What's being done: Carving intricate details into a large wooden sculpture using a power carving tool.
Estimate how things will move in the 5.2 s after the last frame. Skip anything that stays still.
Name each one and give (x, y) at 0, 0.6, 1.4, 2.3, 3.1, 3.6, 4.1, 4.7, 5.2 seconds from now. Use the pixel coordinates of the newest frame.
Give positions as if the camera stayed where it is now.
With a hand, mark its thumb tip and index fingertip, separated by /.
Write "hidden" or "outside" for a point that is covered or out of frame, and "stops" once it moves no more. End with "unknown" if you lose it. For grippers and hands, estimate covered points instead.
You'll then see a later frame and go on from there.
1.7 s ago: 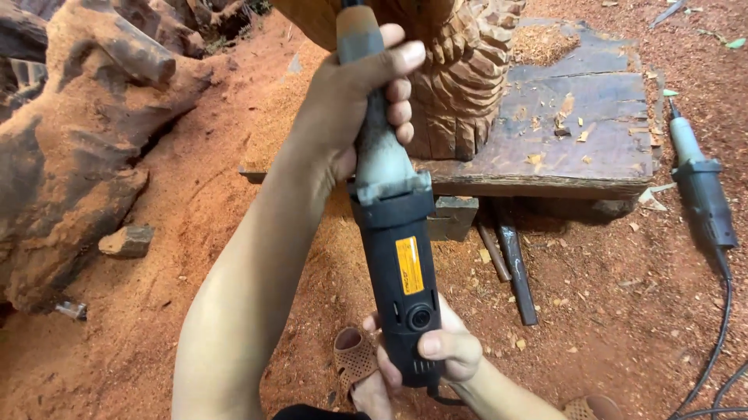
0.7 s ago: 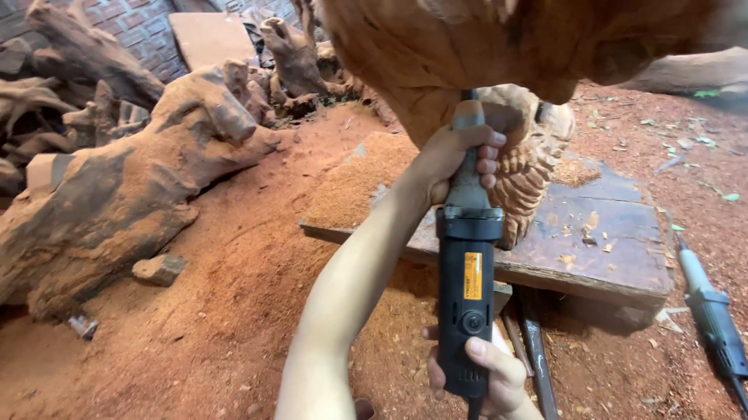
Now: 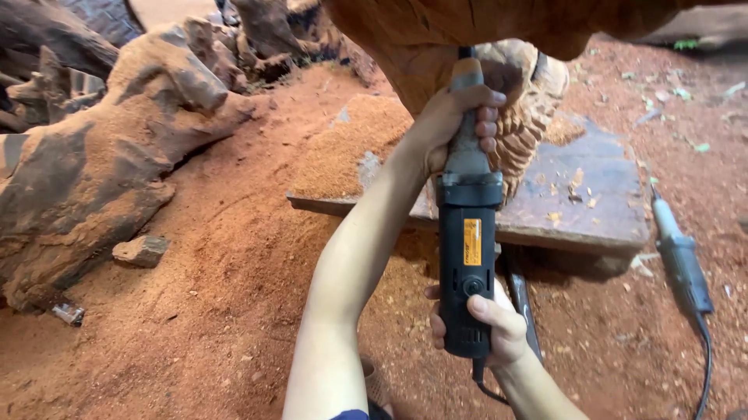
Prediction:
black and grey die grinder with yellow label: (469, 198) (462, 206) (464, 212) (485, 227) (570, 189) (549, 170) (556, 168) (579, 170) (584, 171)
left hand: (503, 102)/(487, 101) (492, 108)/(472, 113) (489, 113)/(465, 121) (492, 130)/(485, 107) (488, 94)/(520, 55) (475, 87)/(484, 82) (484, 81)/(478, 91) (505, 77)/(493, 93) (517, 75)/(500, 90)
right hand: (472, 302)/(444, 276) (463, 311)/(448, 281) (464, 314)/(457, 286) (501, 332)/(490, 295) (662, 335)/(646, 205) (639, 318)/(622, 186) (651, 318)/(639, 181) (685, 318)/(670, 180) (697, 324)/(678, 185)

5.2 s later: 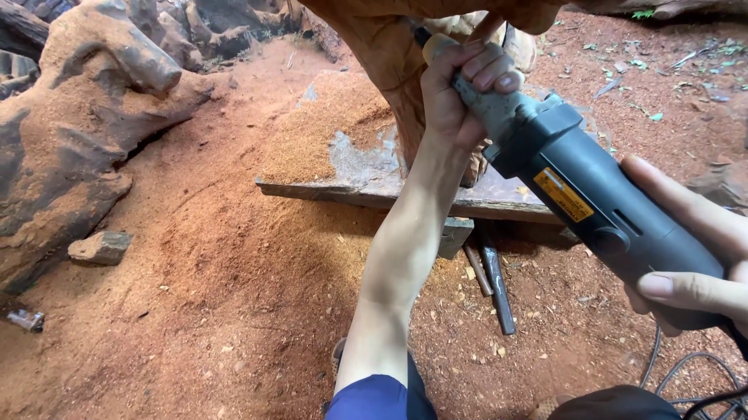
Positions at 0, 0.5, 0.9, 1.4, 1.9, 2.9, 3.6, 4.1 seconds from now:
black and grey die grinder with yellow label: (547, 146) (550, 146) (548, 147) (548, 144) (542, 153) (469, 173) (458, 182) (457, 183)
left hand: (480, 48)/(464, 65) (486, 47)/(472, 60) (488, 47)/(471, 66) (483, 43)/(485, 64) (492, 69)/(491, 82) (465, 63)/(466, 74) (466, 74)/(455, 81) (464, 80)/(446, 86)

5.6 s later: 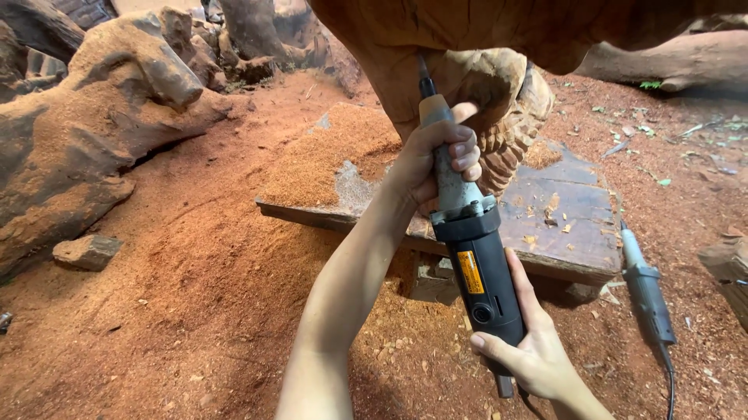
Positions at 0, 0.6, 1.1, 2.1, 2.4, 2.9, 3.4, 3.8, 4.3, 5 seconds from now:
black and grey die grinder with yellow label: (466, 228) (467, 226) (468, 224) (498, 241) (515, 226) (521, 205) (513, 211) (508, 214) (504, 212) (498, 210)
left hand: (469, 135)/(477, 116) (466, 138)/(473, 117) (463, 139)/(479, 112) (487, 149)/(498, 142) (513, 130)/(502, 131) (511, 113)/(503, 115) (499, 116)/(491, 123) (492, 119)/(484, 125) (486, 119)/(481, 124) (475, 124)/(480, 120)
right hand: (472, 337)/(508, 250) (474, 334)/(507, 246) (477, 330)/(507, 244) (530, 346)/(537, 253) (539, 344)/(550, 246) (551, 329)/(558, 232) (544, 331)/(550, 230) (540, 330)/(546, 230) (538, 325)/(544, 228) (532, 319)/(540, 222)

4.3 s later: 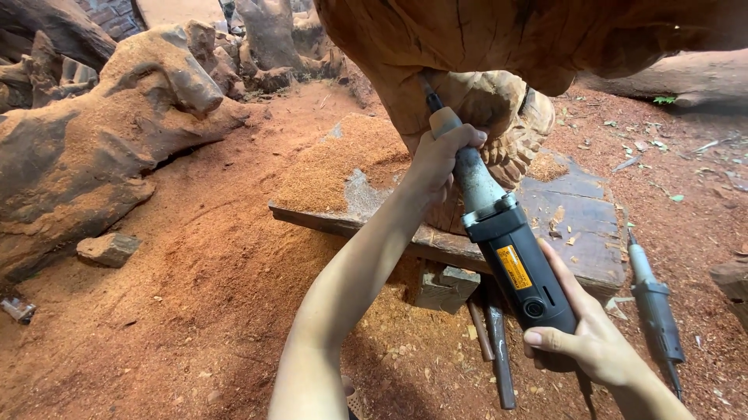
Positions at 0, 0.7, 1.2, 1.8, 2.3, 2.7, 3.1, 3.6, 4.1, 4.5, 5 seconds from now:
black and grey die grinder with yellow label: (497, 225) (492, 223) (500, 224) (521, 222) (512, 222) (503, 221) (502, 222) (532, 217) (507, 226) (496, 214) (490, 214)
left hand: (481, 137)/(477, 141) (472, 141)/(478, 137) (479, 142)/(481, 139) (506, 133)/(490, 137) (493, 135)/(475, 137) (482, 138)/(465, 141) (477, 144)/(480, 140) (517, 128)/(501, 134) (482, 151)/(474, 149) (485, 131)/(466, 129) (480, 130)/(457, 134)
right hand: (526, 335)/(537, 242) (521, 330)/(533, 236) (535, 327)/(541, 236) (553, 330)/(555, 238) (548, 322)/(551, 236) (543, 318)/(542, 232) (548, 318)/(541, 234) (572, 328)/(566, 240) (555, 320)/(543, 237) (518, 297)/(522, 222) (506, 299)/(513, 220)

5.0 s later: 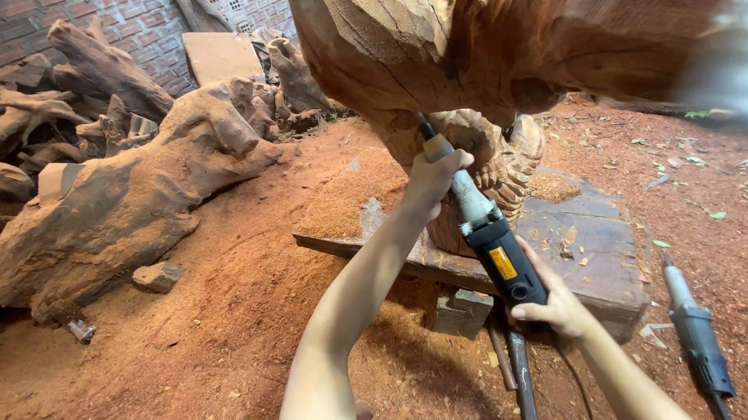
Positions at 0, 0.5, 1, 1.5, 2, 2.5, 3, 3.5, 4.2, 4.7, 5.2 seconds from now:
black and grey die grinder with yellow label: (487, 233) (468, 315) (445, 284) (432, 292) (434, 362) (470, 337) (592, 307) (583, 297) (574, 301) (581, 303) (593, 302)
large carved wooden sculpture: (465, 93) (465, 93) (465, 93) (465, 93) (465, 93) (465, 93) (432, 105) (493, 97) (454, 115) (451, 118) (443, 129)
left hand: (470, 156)/(453, 160) (453, 239)/(464, 222) (487, 194)/(474, 198) (468, 208)/(458, 207) (456, 286)/(456, 282) (440, 258)/(425, 221) (633, 166)/(600, 97) (382, 66)/(342, 51) (141, 117)/(116, 61) (216, 66)/(113, 42) (189, 53)/(144, 32)
right hand: (509, 316)/(513, 239) (493, 410)/(478, 378) (431, 399)/(410, 342) (422, 405)/(397, 346) outside/(407, 412) (447, 401)/(426, 379) (546, 353)/(526, 322) (538, 344)/(519, 318) (529, 348)/(516, 324) (534, 350)/(520, 323) (542, 348)/(527, 319)

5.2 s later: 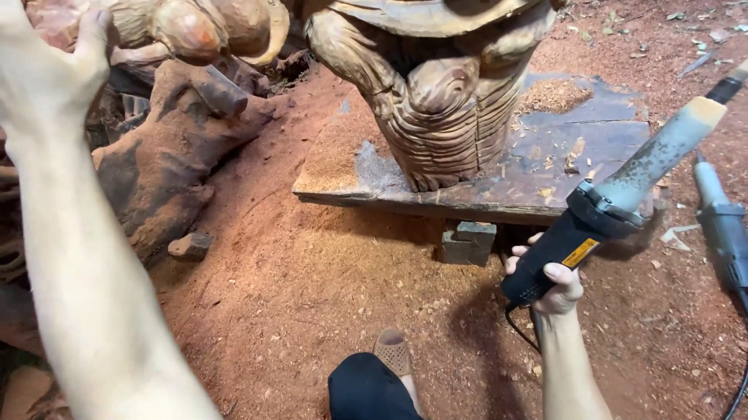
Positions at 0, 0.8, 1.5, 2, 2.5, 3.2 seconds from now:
black and grey die grinder with yellow label: (603, 213) (584, 204) (570, 206) (556, 209) (535, 219) (478, 231)
left hand: (97, 5)/outside (398, 331)/(380, 325) (385, 398)/(382, 396) unknown
right hand: (547, 269)/(531, 241) (537, 258)/(523, 236) (526, 258)/(514, 237) (518, 264)/(507, 244) (502, 270)/(495, 253) (459, 290)/(455, 275)

